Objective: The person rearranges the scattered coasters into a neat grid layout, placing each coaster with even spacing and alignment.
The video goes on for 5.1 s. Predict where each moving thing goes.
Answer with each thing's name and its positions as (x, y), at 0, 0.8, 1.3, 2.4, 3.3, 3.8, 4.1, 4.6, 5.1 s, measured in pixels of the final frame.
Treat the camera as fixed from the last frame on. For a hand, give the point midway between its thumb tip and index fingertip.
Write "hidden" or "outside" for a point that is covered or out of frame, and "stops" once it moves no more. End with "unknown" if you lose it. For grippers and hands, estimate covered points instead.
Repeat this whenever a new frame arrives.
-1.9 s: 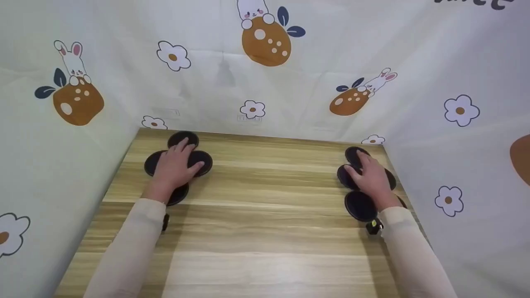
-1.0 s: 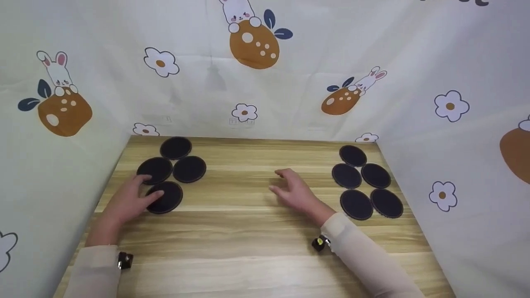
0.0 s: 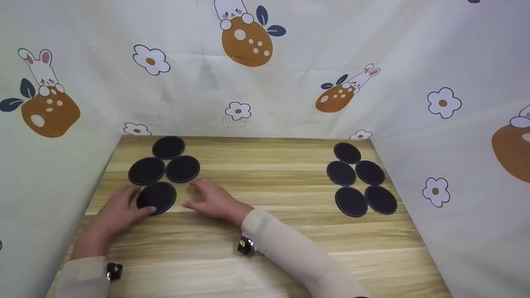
round black coaster: (157, 198) (157, 198) (155, 199) (157, 198) (176, 187) (199, 175) (209, 167) (226, 155) (235, 146)
left hand: (145, 199) (148, 201) (149, 203) (151, 203) (167, 192) (189, 179) (201, 170) (216, 159) (226, 151)
right hand: (183, 196) (166, 200) (163, 201) (162, 203) (183, 188) (204, 178) (215, 170) (229, 158) (238, 150)

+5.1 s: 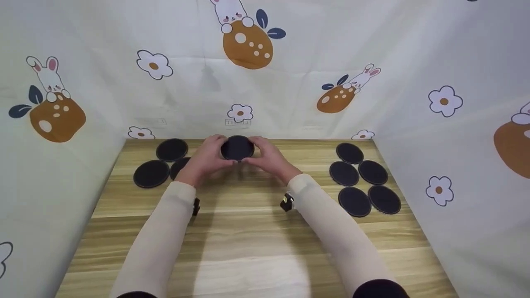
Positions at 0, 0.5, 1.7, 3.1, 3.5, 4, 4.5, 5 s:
left hand: (229, 153) (232, 146) (235, 154) (238, 157) (238, 159) (239, 159) (236, 163) (237, 178)
right hand: (241, 152) (244, 146) (246, 154) (247, 157) (247, 158) (247, 158) (250, 162) (257, 177)

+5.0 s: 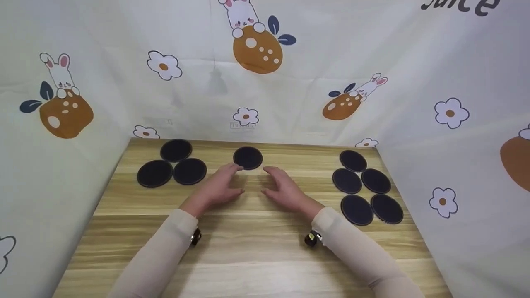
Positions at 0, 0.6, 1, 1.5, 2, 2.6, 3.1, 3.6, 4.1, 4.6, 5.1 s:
left hand: (240, 181) (241, 194) (244, 194) (264, 195) (305, 202) (336, 210) (347, 211) stops
right hand: (260, 181) (266, 188) (267, 188) (289, 190) (323, 193) (351, 202) (361, 210) (357, 213) (355, 213) (353, 213) (349, 211)

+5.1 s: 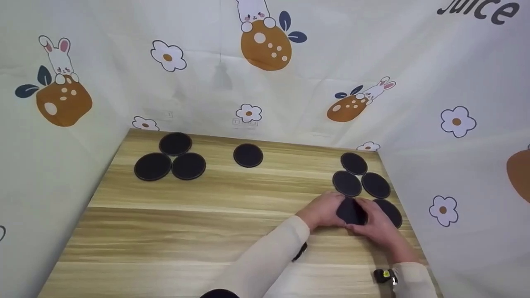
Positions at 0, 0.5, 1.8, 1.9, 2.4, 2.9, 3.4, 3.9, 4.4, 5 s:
round black coaster: (351, 212) (344, 204) (302, 172) (298, 169) (287, 159) (282, 150) (280, 149) (278, 152) stops
left hand: (346, 214) (335, 206) (293, 173) (291, 170) (281, 160) (274, 153) (273, 152) (272, 155) (272, 157) (271, 159)
right hand: (348, 215) (342, 206) (300, 174) (297, 171) (286, 161) (280, 153) (279, 153) (277, 155) stops

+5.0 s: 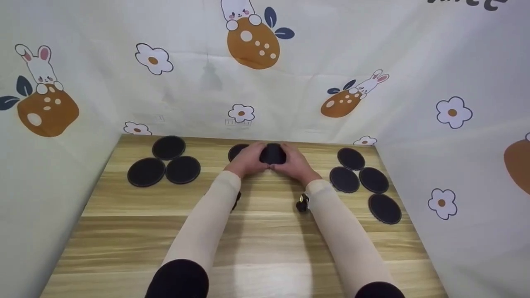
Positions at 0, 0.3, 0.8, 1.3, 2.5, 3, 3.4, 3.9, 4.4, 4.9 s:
left hand: (266, 159) (268, 160) (264, 159) (263, 160) (279, 174) (282, 187) (284, 192) (297, 190) (317, 181) (328, 178)
right hand: (272, 156) (272, 158) (271, 157) (271, 158) (288, 175) (300, 187) (308, 193) (322, 189) (346, 187) (348, 188)

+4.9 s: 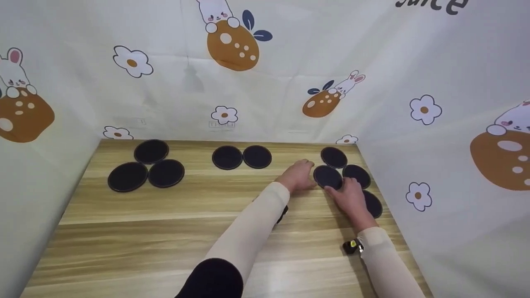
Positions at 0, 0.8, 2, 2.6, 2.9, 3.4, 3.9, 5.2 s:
round black coaster: (328, 178) (329, 177) (328, 177) (322, 175) (316, 170) (303, 162) (294, 153) (288, 146)
left hand: (312, 177) (321, 179) (319, 180) (313, 179) (307, 172) (295, 164) (285, 156) (278, 149)
right hand: (331, 186) (329, 186) (329, 184) (323, 181) (318, 176) (306, 168) (295, 161) (290, 152)

